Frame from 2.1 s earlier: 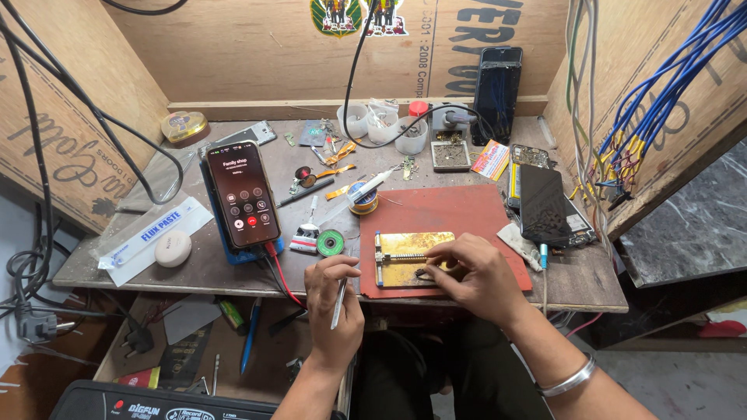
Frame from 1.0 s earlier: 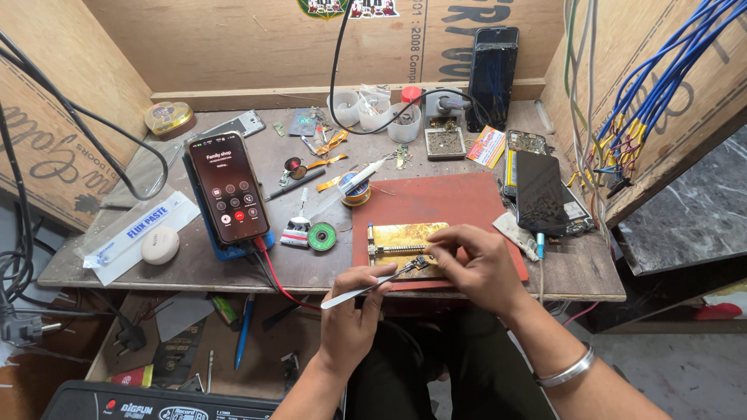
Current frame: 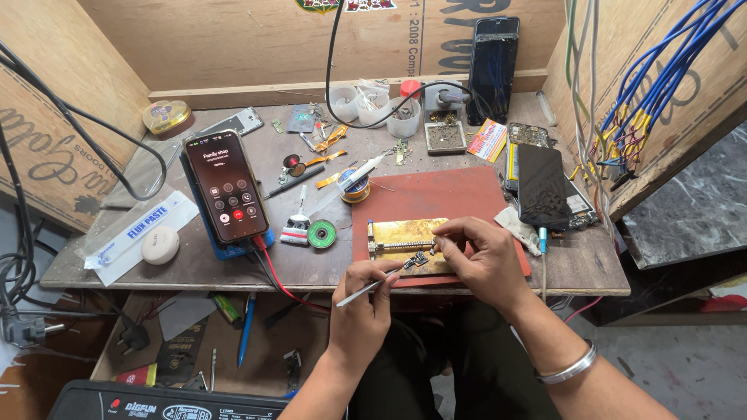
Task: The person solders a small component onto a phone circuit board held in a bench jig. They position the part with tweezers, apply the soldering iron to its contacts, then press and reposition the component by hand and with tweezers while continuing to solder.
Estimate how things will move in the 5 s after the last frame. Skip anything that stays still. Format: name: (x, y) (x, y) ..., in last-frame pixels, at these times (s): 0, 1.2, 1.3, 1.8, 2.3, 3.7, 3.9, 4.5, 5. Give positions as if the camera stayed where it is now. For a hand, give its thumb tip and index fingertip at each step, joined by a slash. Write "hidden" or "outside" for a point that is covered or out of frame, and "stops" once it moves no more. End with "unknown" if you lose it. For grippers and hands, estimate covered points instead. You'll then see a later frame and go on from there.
metal tweezers: (369, 287) (345, 284) (344, 285) (395, 322) (409, 229) (476, 166) (476, 167) (473, 169) (470, 170)
left hand: (393, 275)/(379, 274) (373, 275)/(356, 272) (371, 274)/(354, 272) (405, 298)/(412, 298) (412, 266)/(389, 239) (251, 222)/(202, 201) (249, 219)/(201, 195) (252, 214)/(202, 188) (251, 204)/(199, 176)
right hand: (441, 241)/(439, 232) (443, 240)/(439, 229) (444, 238)/(440, 228) (437, 260)/(423, 246) (436, 244)/(430, 231) (460, 219)/(455, 210) stops

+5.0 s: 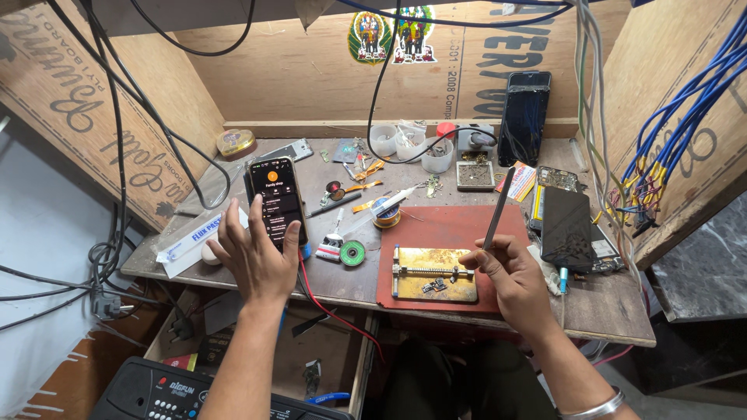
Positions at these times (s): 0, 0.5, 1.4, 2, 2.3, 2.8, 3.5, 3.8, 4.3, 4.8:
metal tweezers: (498, 209) (498, 209) (501, 218) (504, 220) (510, 222) (537, 237) (507, 255) (416, 320) (384, 313) (365, 299)
left hand: (297, 225)/(258, 199) (301, 223)/(260, 197) (388, 280)/(380, 264) (387, 291)/(381, 278) (399, 280)/(391, 263) (406, 294)/(401, 283) (415, 300)/(405, 283) (439, 335)/(434, 304) (412, 317)/(413, 307) (398, 301)/(394, 287)
right hand: (484, 256)/(478, 247) (482, 256)/(477, 247) (478, 247)/(476, 235) (482, 244)/(480, 233) (483, 247)/(483, 237) (487, 259)/(488, 248) (479, 284)/(476, 267) (447, 331)/(440, 308) (457, 332)/(457, 318) (545, 287)/(550, 271)

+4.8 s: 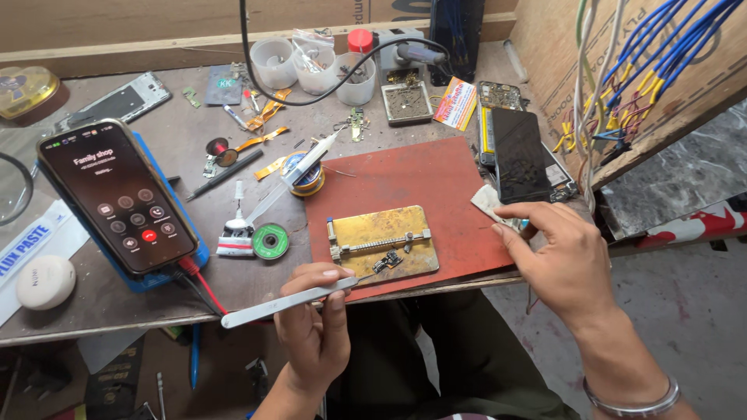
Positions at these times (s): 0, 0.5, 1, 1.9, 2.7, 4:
metal tweezers: (294, 300) (298, 290) (300, 285) (303, 281) (305, 280) (283, 275)
small black circuit board: (388, 261) (388, 261) (388, 261) (388, 261) (388, 261) (410, 247)
small off-white cloth: (491, 204) (488, 200) (425, 205) (417, 191) (465, 201) (465, 197)
left hand: (339, 289)/(330, 274) (340, 283)/(330, 270) (342, 280)/(332, 268) (343, 279)/(333, 267) (343, 278)/(333, 266) (321, 278)/(317, 261)
right hand: (498, 229)/(502, 209) (498, 215)/(502, 201) (445, 204)/(453, 186) (428, 191)/(433, 178) (487, 198)/(494, 178) (421, 252)/(421, 242)

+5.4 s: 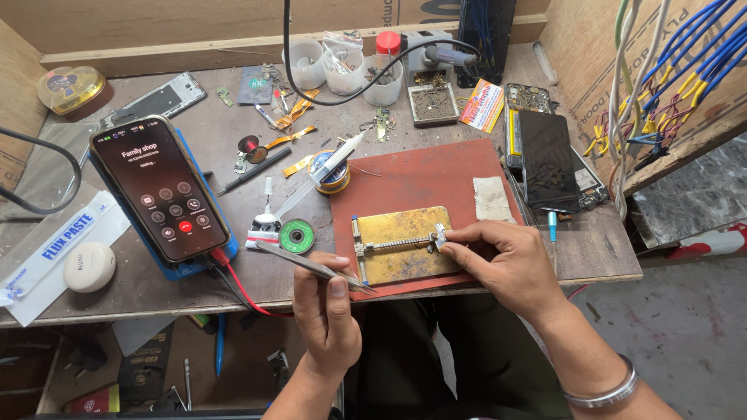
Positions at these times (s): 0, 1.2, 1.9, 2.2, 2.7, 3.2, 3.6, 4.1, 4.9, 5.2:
metal tweezers: (310, 265) (318, 263) (407, 206) (418, 199) (419, 202) (425, 212) (420, 209) (427, 212) (423, 217) (424, 220)
left hand: (337, 279)/(344, 265) (337, 279)/(344, 266) (416, 246)/(402, 221) (421, 242)/(407, 228) (429, 241)/(412, 233) (430, 244)/(422, 230) (427, 247)/(415, 229) stops

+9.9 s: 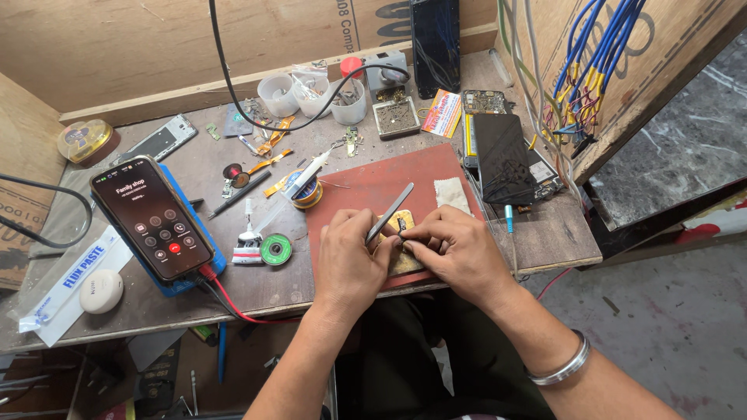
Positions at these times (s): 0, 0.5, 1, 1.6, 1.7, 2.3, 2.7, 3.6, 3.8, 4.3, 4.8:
metal tweezers: (389, 212) (396, 217) (409, 213) (401, 224) (398, 223) (397, 222) (409, 226) (368, 223) (371, 223) (379, 224) (353, 227)
left hand: (393, 241)/(382, 234) (395, 240)/(376, 237) (393, 240)/(383, 232) (392, 250)/(375, 239) (392, 250)/(375, 239) (393, 246)/(380, 236) (398, 246)/(387, 235) (365, 249)/(350, 242) (367, 249)/(352, 241) (375, 248)/(359, 241) (352, 252)/(335, 247)
right hand: (410, 246)/(406, 232) (412, 246)/(406, 232) (411, 245)/(405, 231) (410, 245)/(413, 230) (410, 247)/(413, 231) (411, 239)/(418, 230) stops

